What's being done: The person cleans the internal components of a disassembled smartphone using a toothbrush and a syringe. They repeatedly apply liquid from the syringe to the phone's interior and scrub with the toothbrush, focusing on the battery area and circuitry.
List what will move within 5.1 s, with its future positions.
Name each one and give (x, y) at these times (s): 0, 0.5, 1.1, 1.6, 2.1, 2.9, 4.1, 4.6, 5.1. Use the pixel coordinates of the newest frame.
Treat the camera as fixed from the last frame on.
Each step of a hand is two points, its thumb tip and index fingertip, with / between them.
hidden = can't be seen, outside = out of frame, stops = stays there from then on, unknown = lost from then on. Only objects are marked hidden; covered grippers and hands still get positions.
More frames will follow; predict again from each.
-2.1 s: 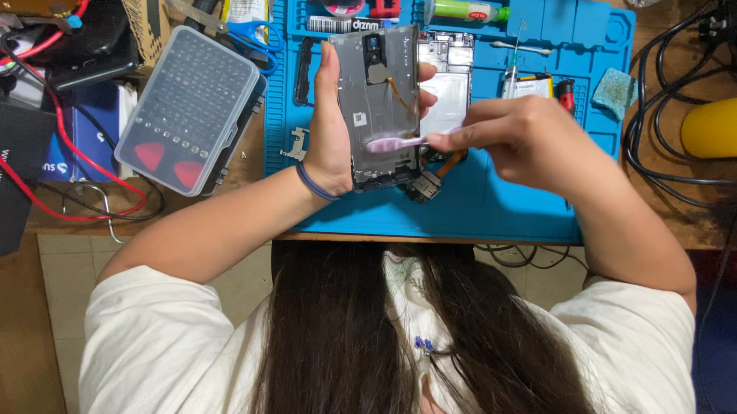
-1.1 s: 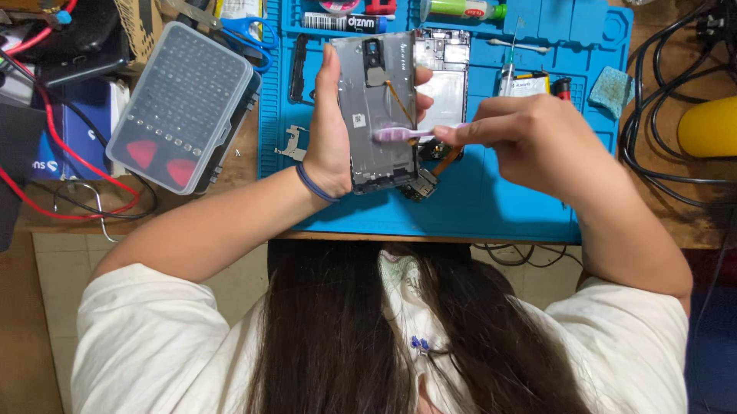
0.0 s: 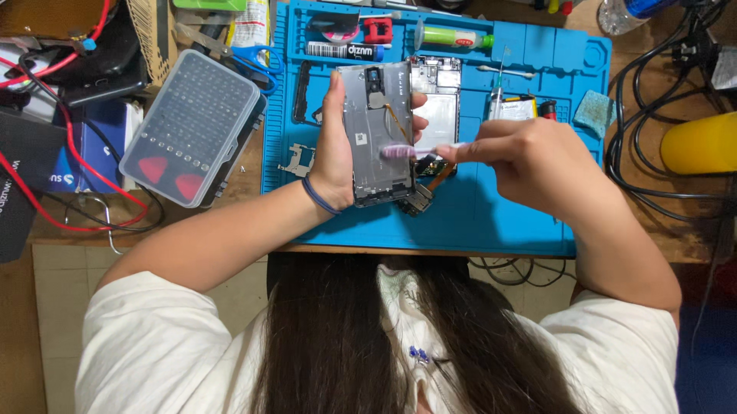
pink toothbrush: (438, 151) (414, 163) (418, 148) (429, 146) (413, 160) (413, 152) (416, 161) (423, 137) (437, 142)
left hand: (335, 76)/(409, 77) (342, 74)/(421, 97) (340, 70)/(421, 101) (347, 65)/(413, 86) (345, 64)/(421, 91) (338, 64)/(415, 83) (341, 71)/(418, 84) stops
right hand: (500, 147)/(441, 153) (460, 166)/(428, 176) (459, 152)/(430, 165) (478, 151)/(449, 164) (458, 165)/(434, 181) (457, 157)/(434, 173) (471, 162)/(424, 164) (467, 138)/(434, 144) (497, 142)/(448, 146)

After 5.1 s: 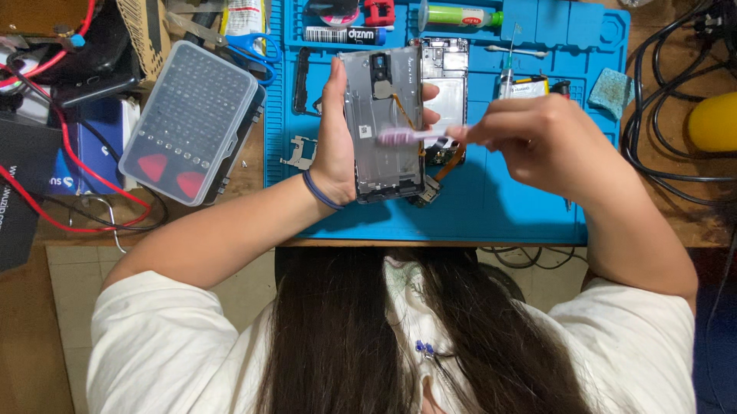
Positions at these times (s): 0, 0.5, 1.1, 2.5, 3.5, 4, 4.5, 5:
pink toothbrush: (442, 135) (442, 130) (443, 123) (432, 156) (430, 154) (421, 161) (433, 139) (440, 145)
left hand: (335, 64)/(420, 70) (342, 67)/(421, 72) (336, 62)/(416, 71) (344, 70)/(428, 82) (341, 66)/(423, 78) (332, 62)/(419, 74) (330, 61)/(417, 68) (326, 58)/(418, 68)
right hand: (506, 132)/(454, 139) (501, 135)/(457, 140) (501, 128)/(462, 131) (480, 148)/(440, 160) (484, 144)/(438, 158) (475, 152)/(429, 164) (480, 139)/(447, 144) (502, 141)/(446, 146)

